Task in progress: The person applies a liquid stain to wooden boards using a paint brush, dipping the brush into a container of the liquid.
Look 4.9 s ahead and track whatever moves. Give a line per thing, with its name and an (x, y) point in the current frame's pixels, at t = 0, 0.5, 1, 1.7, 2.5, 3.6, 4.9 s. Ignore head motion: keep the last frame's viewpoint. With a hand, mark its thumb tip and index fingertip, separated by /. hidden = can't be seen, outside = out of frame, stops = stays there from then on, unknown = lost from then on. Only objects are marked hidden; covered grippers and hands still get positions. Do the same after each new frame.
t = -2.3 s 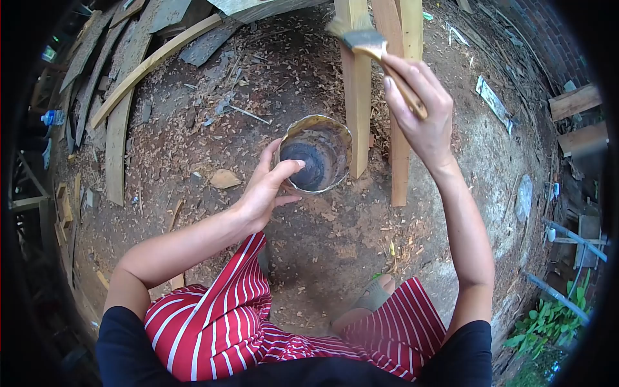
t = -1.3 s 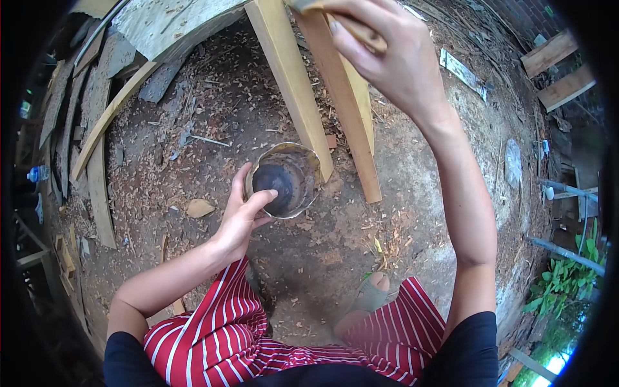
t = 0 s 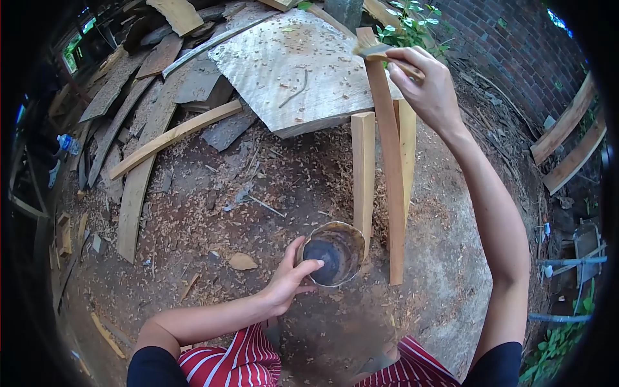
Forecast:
wooden-handled paint brush: (383, 56) (416, 267) (380, 296) (434, 165) (419, 255) (431, 248) (392, 283)
round stain container: (332, 254) (346, 267) (358, 283) (340, 272) (351, 273) (343, 274) (347, 277)
long reddish-brown board: (389, 135) (389, 135) (389, 135) (389, 135) (389, 135) (377, 142) (390, 173)
left hand: (320, 264)/(302, 242) (341, 274)/(318, 250) (355, 294)/(336, 261) (334, 280)/(313, 257) (344, 282)/(326, 257) (336, 283)/(319, 258) (339, 283)/(330, 264)
right hand: (395, 66)/(394, 52) (422, 282)/(422, 269) (387, 308)/(387, 299) (445, 172)/(438, 161) (426, 264)/(420, 256) (388, 223)/(404, 218) (403, 295)/(393, 279)

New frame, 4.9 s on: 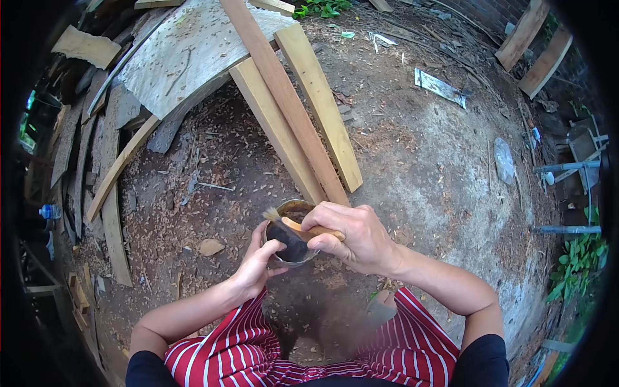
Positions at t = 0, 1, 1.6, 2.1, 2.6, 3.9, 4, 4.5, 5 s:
wooden-handled paint brush: (300, 230) (323, 46) (364, 178) (296, 81) (342, 210) (273, 95) (266, 92) (324, 206) (320, 148)
round stain container: (293, 233) (290, 231) (297, 229) (294, 231) (292, 235) (280, 234) (286, 235) (274, 227) (273, 228)
left hand: (280, 242)/(274, 224) (279, 241)/(267, 224) (284, 239)/(278, 221) (282, 242)/(269, 223) (277, 246)/(265, 226) (272, 246)/(254, 226) (276, 246)/(258, 226) (264, 240)/(253, 222) (266, 239)/(250, 221)
right hand: (310, 243)/(310, 225) (347, 71)/(347, 51) (379, 191)/(378, 181) (330, 106)/(315, 88) (357, 225)/(354, 214) (300, 122)/(307, 105) (290, 117)/(291, 95) (337, 218)/(339, 208) (354, 179)/(341, 160)

